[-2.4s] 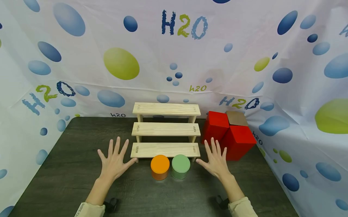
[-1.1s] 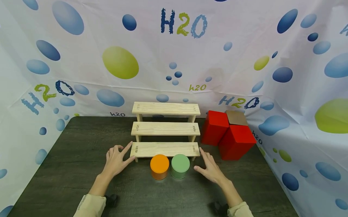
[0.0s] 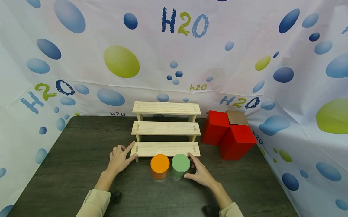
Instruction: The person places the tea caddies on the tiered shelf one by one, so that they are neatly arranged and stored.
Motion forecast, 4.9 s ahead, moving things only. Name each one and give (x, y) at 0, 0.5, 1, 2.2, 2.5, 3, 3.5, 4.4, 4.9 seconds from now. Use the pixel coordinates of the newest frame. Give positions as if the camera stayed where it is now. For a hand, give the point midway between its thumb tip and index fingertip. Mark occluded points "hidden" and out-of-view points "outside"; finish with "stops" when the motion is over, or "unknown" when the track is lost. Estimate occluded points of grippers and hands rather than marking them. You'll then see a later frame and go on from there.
green round tea caddy: (181, 166) (181, 166) (181, 166) (182, 161) (184, 160) (184, 155) (184, 152) (184, 147) (184, 146)
right hand: (185, 164) (182, 165) (180, 166) (183, 161) (185, 159) (186, 154) (186, 151) (187, 146) (187, 144)

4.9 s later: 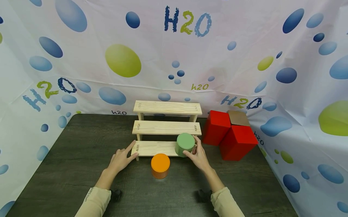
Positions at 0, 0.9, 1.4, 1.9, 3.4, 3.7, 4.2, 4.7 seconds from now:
right hand: (188, 144) (188, 143) (191, 144) (191, 148) (169, 163) (166, 163) (161, 164) (161, 164)

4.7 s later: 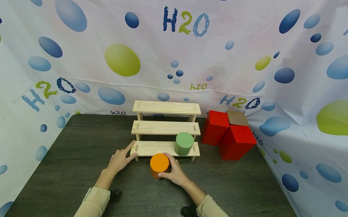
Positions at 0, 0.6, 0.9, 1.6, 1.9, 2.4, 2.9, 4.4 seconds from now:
orange round tea caddy: (159, 166) (159, 166) (159, 167) (159, 163) (158, 162) (158, 155) (158, 149) (161, 130)
right hand: (160, 164) (160, 164) (160, 164) (160, 160) (159, 159) (160, 152) (160, 146) (162, 126)

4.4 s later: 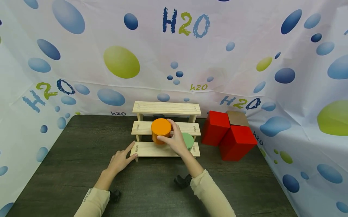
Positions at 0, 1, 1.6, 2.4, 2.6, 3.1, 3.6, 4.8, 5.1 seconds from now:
orange round tea caddy: (161, 131) (161, 128) (160, 126) stops
right hand: (162, 127) (162, 124) (162, 122) (161, 119) (162, 119) (161, 119) (166, 118) (194, 120) (203, 119)

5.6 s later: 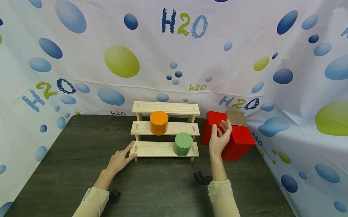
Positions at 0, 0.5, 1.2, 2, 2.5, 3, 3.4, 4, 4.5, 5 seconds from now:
tall red square tea caddy: (237, 143) (237, 143) (237, 143) (237, 143) (237, 142) (237, 143) (237, 144) (240, 143) (243, 140) (245, 133)
right hand: (220, 122) (234, 129) (249, 136) (247, 141) (245, 141) (245, 141) (246, 142) (250, 140) (255, 136) (257, 128)

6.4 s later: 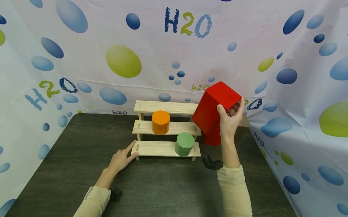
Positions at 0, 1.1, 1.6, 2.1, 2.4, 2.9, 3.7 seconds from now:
tall red square tea caddy: (215, 108) (195, 96) (186, 91) (175, 89) (169, 88) (165, 89) (162, 92)
right hand: (229, 99) (207, 86) (197, 82) (186, 80) (179, 79) (174, 80) (172, 78)

